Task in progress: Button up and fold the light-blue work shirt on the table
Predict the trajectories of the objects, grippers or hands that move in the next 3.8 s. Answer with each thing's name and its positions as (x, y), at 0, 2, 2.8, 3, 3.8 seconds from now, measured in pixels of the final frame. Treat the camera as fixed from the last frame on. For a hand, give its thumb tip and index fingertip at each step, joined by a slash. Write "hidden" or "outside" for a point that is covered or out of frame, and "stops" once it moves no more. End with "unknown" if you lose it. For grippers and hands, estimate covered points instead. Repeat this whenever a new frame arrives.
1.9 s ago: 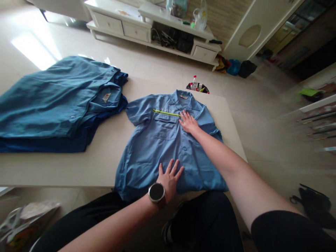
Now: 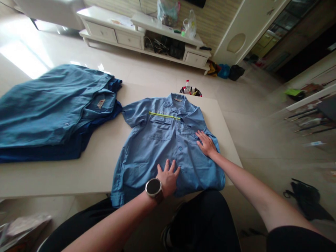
left hand: (177, 185)/(180, 167) (141, 125)/(139, 123) (140, 126)/(138, 124) (140, 126)/(138, 124) (137, 125)/(130, 123)

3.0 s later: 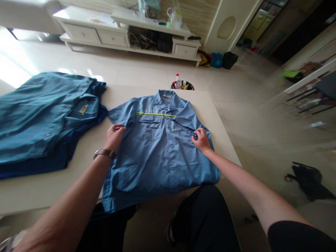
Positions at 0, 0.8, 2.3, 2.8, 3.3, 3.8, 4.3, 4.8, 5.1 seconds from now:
left hand: (126, 128)/(125, 126) (123, 127)/(117, 126) (141, 132)/(142, 122) (142, 106)/(142, 105) (150, 117)/(149, 109) (150, 133)/(150, 128) (137, 132)/(138, 126) (118, 130)/(121, 126) (115, 127)/(116, 121)

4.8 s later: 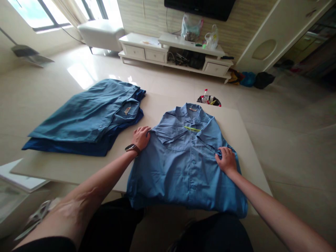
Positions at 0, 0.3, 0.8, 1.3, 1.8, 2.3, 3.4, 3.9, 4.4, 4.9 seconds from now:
light-blue short-sleeved work shirt: (187, 160) (186, 160) (186, 157) (188, 155) (191, 165) (197, 181) outside (190, 180) (194, 180) (203, 168)
left hand: (149, 133)/(152, 130) (147, 130)/(148, 125) (149, 125)/(150, 121) (150, 123)/(151, 121) unknown
right hand: (216, 154)/(217, 150) (215, 152)/(215, 148) (215, 147)/(214, 142) (214, 143)/(214, 138) (234, 192)/(227, 181) (249, 216)/(233, 199) (293, 201)/(284, 196) (219, 172)/(217, 162) (211, 190)/(205, 177) (210, 181)/(205, 170)

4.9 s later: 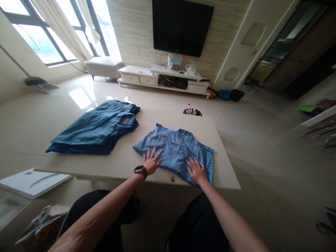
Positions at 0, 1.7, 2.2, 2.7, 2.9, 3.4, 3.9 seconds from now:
light-blue short-sleeved work shirt: (178, 153) (206, 142) (208, 141) (208, 145) stops
right hand: (189, 167)/(186, 160) (193, 152)/(197, 149) (195, 148)/(198, 145) (195, 166)/(197, 159) (192, 168)/(196, 160) (194, 166)/(198, 157) (193, 166)/(198, 157)

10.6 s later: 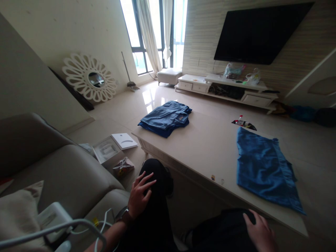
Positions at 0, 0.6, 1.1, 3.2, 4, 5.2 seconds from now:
teal-blue work jacket: (165, 116) (165, 116) (165, 116) (185, 102) (227, 171) (232, 223)
left hand: (148, 189)/(157, 181) (148, 188)/(157, 181) (148, 188)/(157, 181) (193, 49)/(196, 56) (295, 66)/(265, 86) unknown

